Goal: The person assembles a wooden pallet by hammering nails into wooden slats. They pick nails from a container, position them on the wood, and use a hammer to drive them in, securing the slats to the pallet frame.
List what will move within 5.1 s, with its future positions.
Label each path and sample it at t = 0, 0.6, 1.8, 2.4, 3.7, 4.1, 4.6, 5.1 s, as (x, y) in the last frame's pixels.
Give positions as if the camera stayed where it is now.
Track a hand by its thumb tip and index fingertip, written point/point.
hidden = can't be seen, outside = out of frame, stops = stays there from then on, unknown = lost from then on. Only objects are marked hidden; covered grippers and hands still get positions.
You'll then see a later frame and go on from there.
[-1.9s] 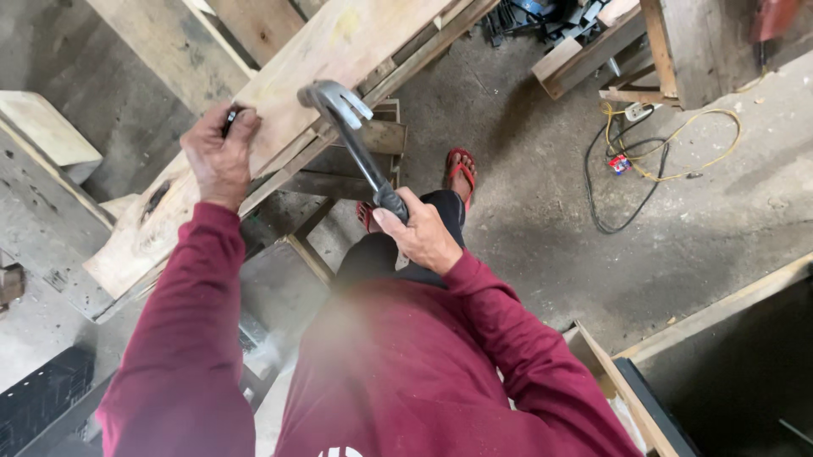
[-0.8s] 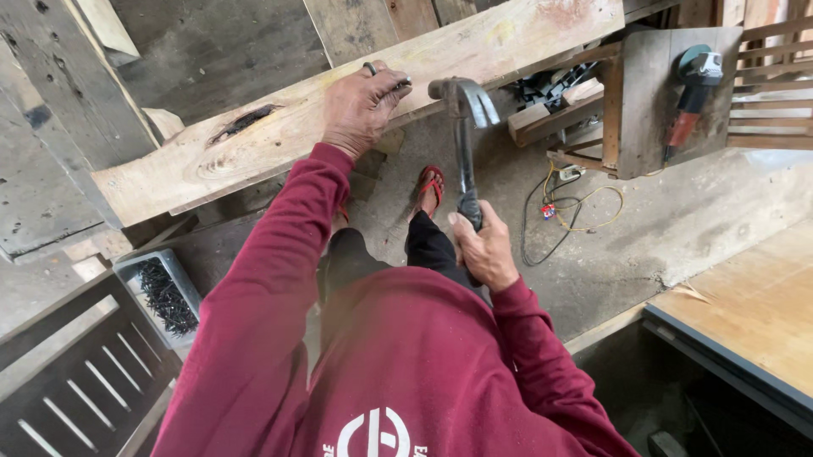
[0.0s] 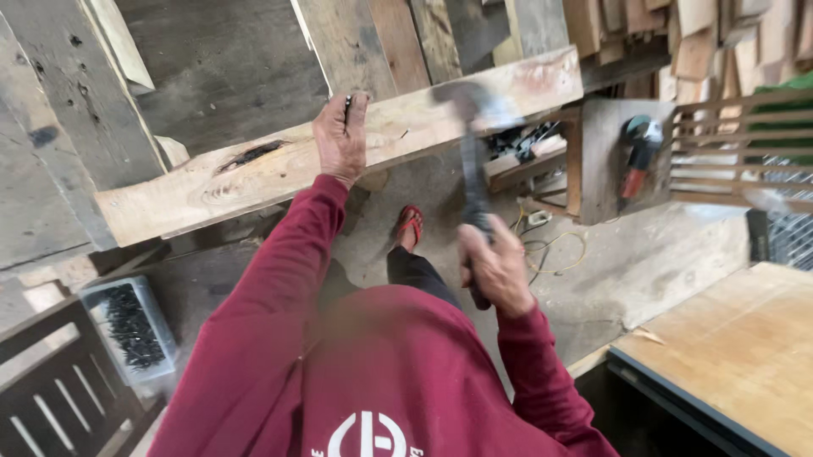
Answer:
claw hammer with black grip: (473, 171) (621, 202) (439, 180) outside outside outside outside outside
bunch of dark nails: (347, 107) (334, 94) (326, 91) outside outside (429, 58) (520, 49) outside
left hand: (359, 90)/(356, 98) (341, 80)/(345, 95) (343, 83)/(341, 92) outside outside (411, 19)/(434, 21) (518, 6)/(529, 32) outside
right hand: (480, 228)/(481, 225) (599, 219)/(573, 209) (441, 232)/(441, 238) (531, 4)/(538, 11) (502, 26)/(501, 17) (501, 45)/(503, 28) (538, 2)/outside outside

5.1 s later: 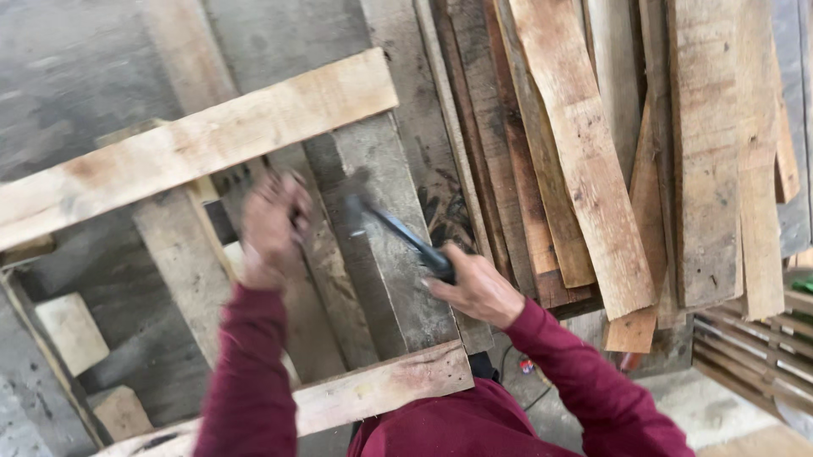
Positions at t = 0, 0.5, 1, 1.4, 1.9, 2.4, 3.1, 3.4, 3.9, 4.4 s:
claw hammer with black grip: (406, 235) (371, 155) (388, 208) (366, 186) (385, 198) (391, 165) (419, 157) (419, 158) (442, 150) (453, 109)
bunch of dark nails: (295, 216) (334, 20) (321, 45) (324, 37) (322, 35) (326, 25) outside (334, 42) (345, 44) (353, 48)
left hand: (295, 180)/(301, 190) (335, 19)/(325, 19) (334, 43)/(326, 39) (339, 37)/(330, 35) (338, 33)/(329, 33) (340, 22)/(325, 29) outside (357, 28)/(359, 33) (360, 26)/(362, 23) (373, 41)/(372, 33)
right hand: (424, 282)/(440, 261) (410, 174)/(421, 163) (406, 241)/(413, 246) (377, 222)/(383, 227) (402, 239)/(406, 233) (403, 213)/(421, 206) (411, 200)/(419, 205) (413, 201)/(418, 209) (426, 193)/(428, 199) (426, 169)/(433, 167)

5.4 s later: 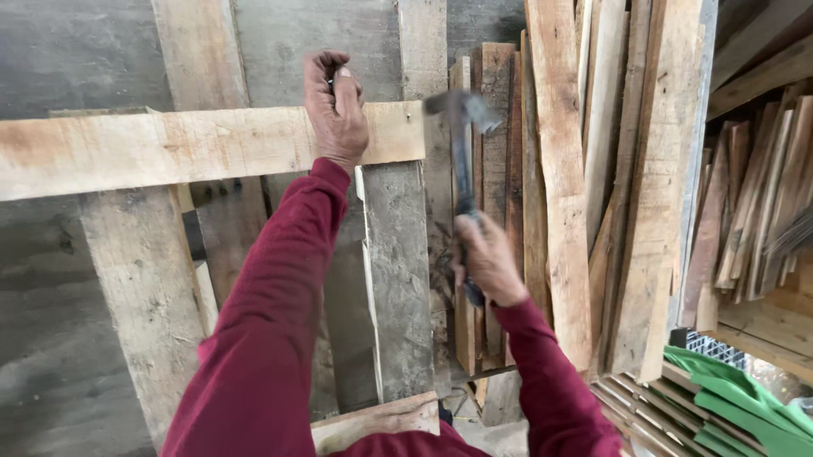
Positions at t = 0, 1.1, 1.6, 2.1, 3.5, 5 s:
claw hammer with black grip: (462, 178) (454, 237) (379, 363) outside (19, 366) outside
bunch of dark nails: (333, 81) (322, 215) (344, 407) outside hidden hidden
left hand: (347, 77)/(351, 66) (292, 196)/(294, 190) (304, 395)/(330, 398) outside outside outside
right hand: (464, 219)/(456, 229) (442, 297)/(445, 288) (380, 423)/(380, 402) outside (23, 423)/(49, 407) outside

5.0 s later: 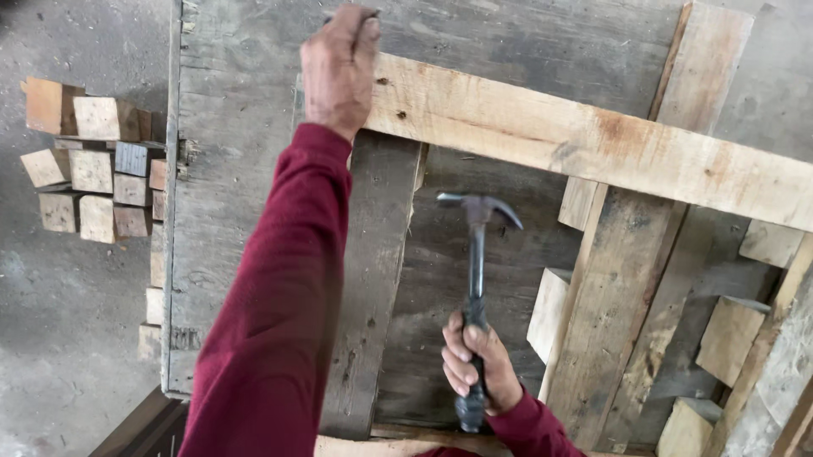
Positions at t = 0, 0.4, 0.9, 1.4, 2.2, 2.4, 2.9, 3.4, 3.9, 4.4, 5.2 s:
claw hammer with black grip: (476, 279) (488, 244) (448, 236) (498, 290) (488, 223) (476, 232) (454, 224) (472, 200) (477, 159) (410, 142) (475, 240)
bunch of dark nails: hidden (388, 34) (359, 50) (372, 52) (393, 55) (399, 56) (346, 65) (351, 75) hidden hidden hidden
left hand: (371, 21)/(372, 30) (399, 31)/(392, 40) (380, 43)/(379, 52) (401, 45)/(384, 52) (430, 49)/(427, 53) (400, 54)/(399, 53) (353, 58)/(352, 63) (365, 66)/(366, 60) (369, 70)/(374, 57) (366, 71)/(371, 61) (368, 59)/(374, 70)
right hand: (471, 326)/(454, 325) (468, 274)/(465, 277) (426, 276)/(433, 284) (486, 349)/(496, 343) (467, 279)/(477, 281) (455, 278)/(466, 283) (443, 272)/(456, 275) (465, 251)/(475, 257) (444, 241)/(452, 227) (426, 214)/(443, 202) (467, 299)/(465, 311)

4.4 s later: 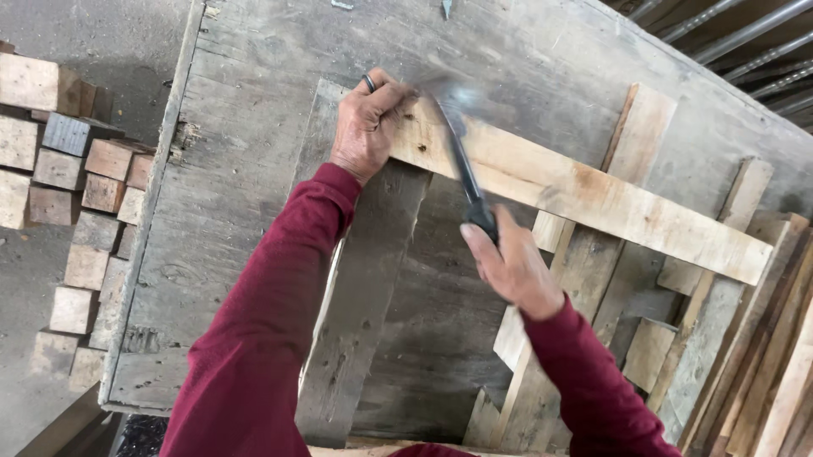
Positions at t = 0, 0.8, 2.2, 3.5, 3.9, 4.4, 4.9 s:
claw hammer with black grip: (465, 171) (493, 258) (517, 201) (743, 219) outside (594, 228) (807, 356)
bunch of dark nails: hidden hidden hidden (334, 173) (335, 170) (345, 164) (319, 155)
left hand: (414, 100)/(421, 93) (414, 89)/(411, 98) (407, 83)/(408, 88) (341, 164)/(340, 157) (346, 154)/(344, 154) (357, 149)/(353, 157) (345, 137)/(337, 143)
right hand: (480, 235)/(482, 225) (486, 309)/(479, 319) (518, 232)/(521, 208) (608, 183)/(580, 183) (778, 192)/(714, 168) (531, 287)/(523, 271) (729, 390)/(712, 370)

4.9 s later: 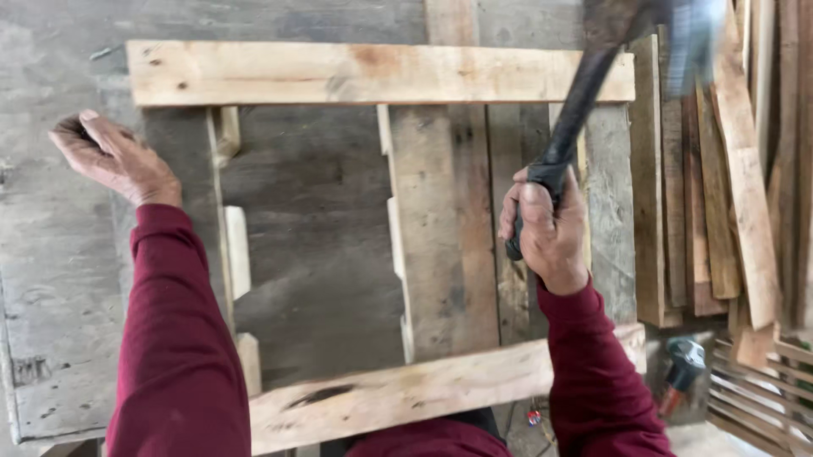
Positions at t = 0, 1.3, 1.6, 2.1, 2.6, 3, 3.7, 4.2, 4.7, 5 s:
claw hammer with black grip: (574, 112) (422, 153) (443, 157) (526, 159) (530, 161) (526, 130) (497, 106) (535, 249) (445, 157) (419, 175)
bunch of dark nails: (79, 129) hidden (348, 4) (314, 6) (393, 63) (412, 63) (373, 46) hidden hidden hidden
left hand: (93, 107)/(99, 117) outside/(362, 5) outside/(348, 0) outside/(329, 12) (421, 54)/(417, 53) (435, 60)/(433, 55) (385, 38)/(388, 39) (405, 57)/(397, 56) (410, 57)/(400, 58) (384, 63)/(376, 65)
right hand: (522, 186)/(516, 178) (469, 176)/(485, 164) (488, 193)/(498, 189) (534, 208)/(536, 210) (534, 208)/(540, 204) (534, 176)/(530, 179) (530, 151)/(533, 163) (545, 277)/(540, 283) (473, 177)/(486, 168) (458, 205)/(477, 189)

